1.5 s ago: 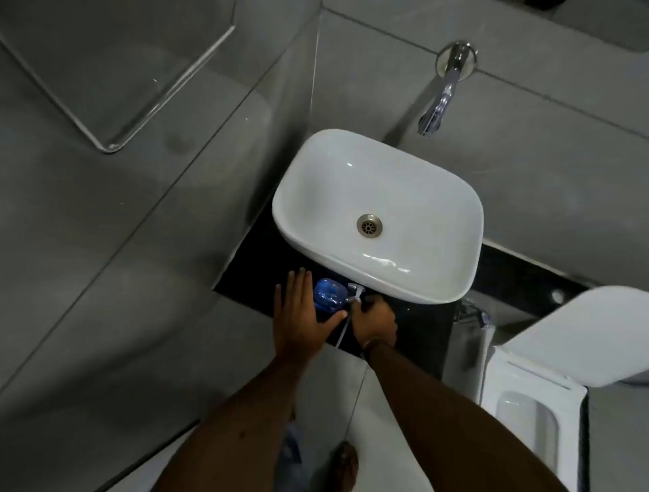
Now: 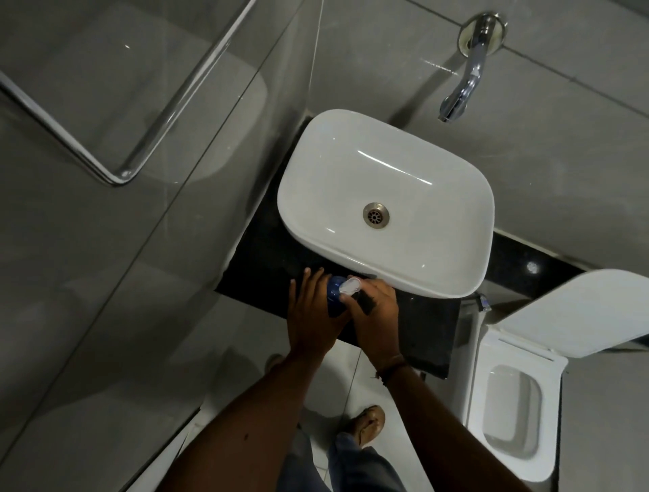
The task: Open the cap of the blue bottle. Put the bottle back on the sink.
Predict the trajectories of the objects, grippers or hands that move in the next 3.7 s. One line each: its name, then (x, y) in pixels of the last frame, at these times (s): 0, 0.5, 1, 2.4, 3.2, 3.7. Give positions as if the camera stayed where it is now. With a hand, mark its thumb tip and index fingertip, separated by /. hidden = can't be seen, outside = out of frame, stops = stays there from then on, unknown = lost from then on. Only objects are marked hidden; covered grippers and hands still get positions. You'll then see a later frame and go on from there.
blue bottle: (338, 294) (340, 293) (339, 293) (339, 295) (337, 295) (283, 274)
white pump cap with tube: (350, 286) (350, 289) (349, 290) (348, 289) (349, 289) (292, 263)
left hand: (356, 300)/(327, 279) (345, 299)/(327, 281) (350, 301)/(328, 280) (346, 302)/(328, 279) (362, 306)/(331, 283) (306, 279)/(278, 259)
right hand: (346, 297)/(349, 283) (332, 307)/(354, 297) (337, 307)/(344, 277) (339, 301)/(351, 283) (359, 304)/(357, 288) (305, 281)/(306, 267)

